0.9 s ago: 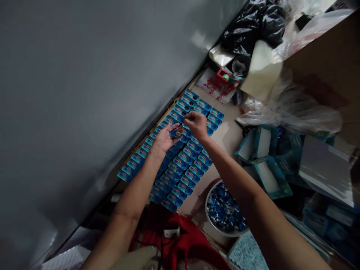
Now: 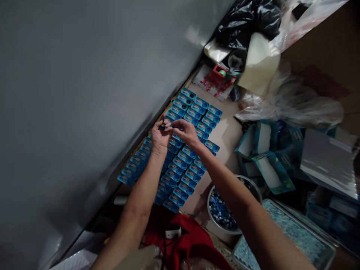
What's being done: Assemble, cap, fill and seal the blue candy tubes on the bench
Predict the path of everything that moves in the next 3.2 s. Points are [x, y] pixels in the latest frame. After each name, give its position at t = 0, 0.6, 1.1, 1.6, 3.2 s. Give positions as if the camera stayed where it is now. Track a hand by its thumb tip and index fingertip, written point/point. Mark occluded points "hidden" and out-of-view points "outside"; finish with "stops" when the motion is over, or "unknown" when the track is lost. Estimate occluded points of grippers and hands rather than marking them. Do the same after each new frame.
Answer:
handful of small blue caps: [163, 127] [172, 116] [171, 116] [168, 122] [175, 117]
left hand: [164, 121]/[164, 115] [171, 111]/[170, 103] [167, 110]/[171, 103] [164, 116]/[169, 110] [174, 106]/[180, 104]
right hand: [174, 127]/[172, 124] [185, 109]/[182, 106] [180, 102]/[184, 101] [183, 102]/[184, 99] [175, 118]/[176, 113]

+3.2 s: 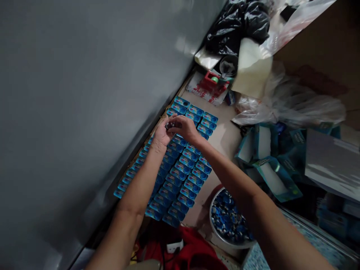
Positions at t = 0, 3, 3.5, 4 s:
metal bowl of blue caps: [233, 218] hidden hidden [307, 80]
right hand: [171, 128]/[171, 124] outside unknown

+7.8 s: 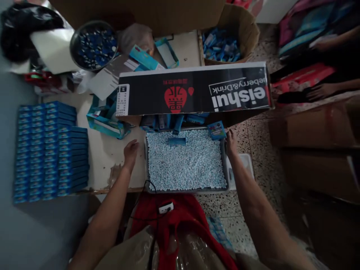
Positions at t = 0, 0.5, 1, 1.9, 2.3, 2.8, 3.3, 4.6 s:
metal tray of candies: [187, 160] [196, 164] [185, 165] stops
teal cardboard display tray: hidden hidden hidden [124, 175] [127, 175] [134, 168] [126, 160] [126, 160]
right hand: [231, 132]/[230, 130] [220, 149]/[231, 146] [126, 168]/[130, 162] [128, 167]/[129, 166] [127, 169]/[129, 169] [136, 169]/[138, 167] [99, 173]/[105, 170] [77, 197]/[74, 179]

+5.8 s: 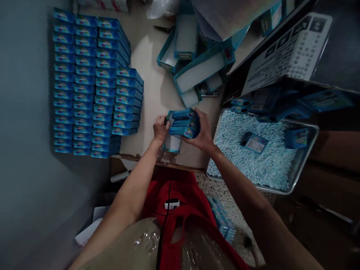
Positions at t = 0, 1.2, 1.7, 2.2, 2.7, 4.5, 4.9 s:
teal cardboard display tray: [174, 137] [177, 135] [177, 135] [177, 135] [176, 138] [184, 145] [184, 145]
teal cardboard display tray: [204, 69] [204, 69] [204, 69] [204, 69] [204, 69] [195, 70] [162, 101]
bunch of blue candy packs: [183, 123] [203, 130] stops
bunch of blue candy packs: [126, 124] [126, 124] [125, 120] [160, 159] [172, 147] [184, 153] [184, 153]
bunch of blue candy packs: [128, 100] [128, 100] [128, 100] [128, 100] [128, 100] [152, 115] [192, 111]
left hand: [167, 122]/[169, 116] [125, 137]/[126, 126] [116, 133]/[122, 124] [141, 165]/[142, 153] [169, 154]/[166, 139] [186, 92]/[183, 89] [168, 125]/[170, 123]
right hand: [180, 137]/[194, 109] [141, 141]/[142, 119] [123, 134]/[122, 115] [159, 167]/[160, 153] [170, 156]/[172, 142] [149, 132]/[159, 91] [183, 129]/[218, 87]

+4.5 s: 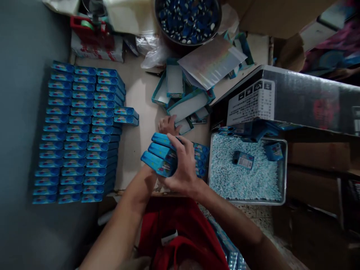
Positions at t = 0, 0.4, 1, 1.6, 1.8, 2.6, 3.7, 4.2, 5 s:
teal cardboard display tray: [188, 106] [163, 134] [154, 156] [160, 155] [158, 156] [148, 168] [159, 164] [159, 161] [160, 155]
bunch of blue candy packs: [161, 154] [200, 151] [154, 146] [158, 146] stops
bunch of blue candy packs: [93, 189] [93, 189] [93, 189] [93, 189] [93, 189] [100, 195] [164, 168] [162, 167] [162, 164]
bunch of blue candy packs: hidden hidden hidden hidden hidden hidden [99, 171] [99, 171] [101, 163]
left hand: [183, 124]/[180, 121] [170, 155]/[171, 153] [164, 168]/[164, 165] [171, 172]/[171, 164] [168, 175]/[166, 167] [92, 202]/[97, 187] [161, 188]/[151, 169] [153, 165]/[148, 154] [99, 173]/[103, 163]
right hand: [158, 170]/[167, 134] [194, 167]/[220, 133] [156, 155]/[153, 135] [141, 137]/[144, 119] [124, 129]/[123, 105] [102, 210]/[111, 181] [163, 180]/[160, 170] [157, 177]/[155, 160] [100, 172]/[95, 159]

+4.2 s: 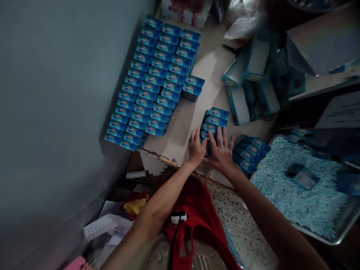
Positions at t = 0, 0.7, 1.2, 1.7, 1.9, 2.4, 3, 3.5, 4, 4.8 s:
teal cardboard display tray: [211, 135] [212, 130] [212, 130] [221, 148] [223, 151] stops
teal cardboard display tray: [239, 103] [239, 103] [239, 103] [239, 103] [239, 103] [208, 114] [202, 121] [206, 117] stops
bunch of blue candy packs: [216, 120] [216, 120] [216, 120] [224, 136] [226, 141] stops
bunch of blue candy packs: [209, 143] [209, 140] [209, 140] [218, 159] stops
bunch of blue candy packs: [157, 124] [158, 118] [183, 143] [314, 140] [351, 129] [298, 105] [209, 105] [212, 103] stops
bunch of blue candy packs: hidden hidden [166, 97] [166, 97] [166, 97] [166, 97] [166, 97] [166, 97] [167, 102] [201, 127]
left hand: [205, 137]/[200, 126] [154, 126]/[158, 119] [155, 138]/[155, 136] [227, 125]/[224, 120] [238, 112]/[227, 104] [197, 119]/[199, 108] [192, 124]/[193, 115] [170, 123]/[169, 116] [156, 117]/[163, 105] [193, 137]/[190, 126]
right hand: [202, 149]/[208, 132] [154, 127]/[153, 114] [176, 152]/[186, 125] [286, 152]/outside [307, 142]/outside [275, 121]/[334, 89] [203, 114]/[209, 91] [177, 118]/[180, 97] [158, 111]/[162, 93] [195, 136]/[192, 123]

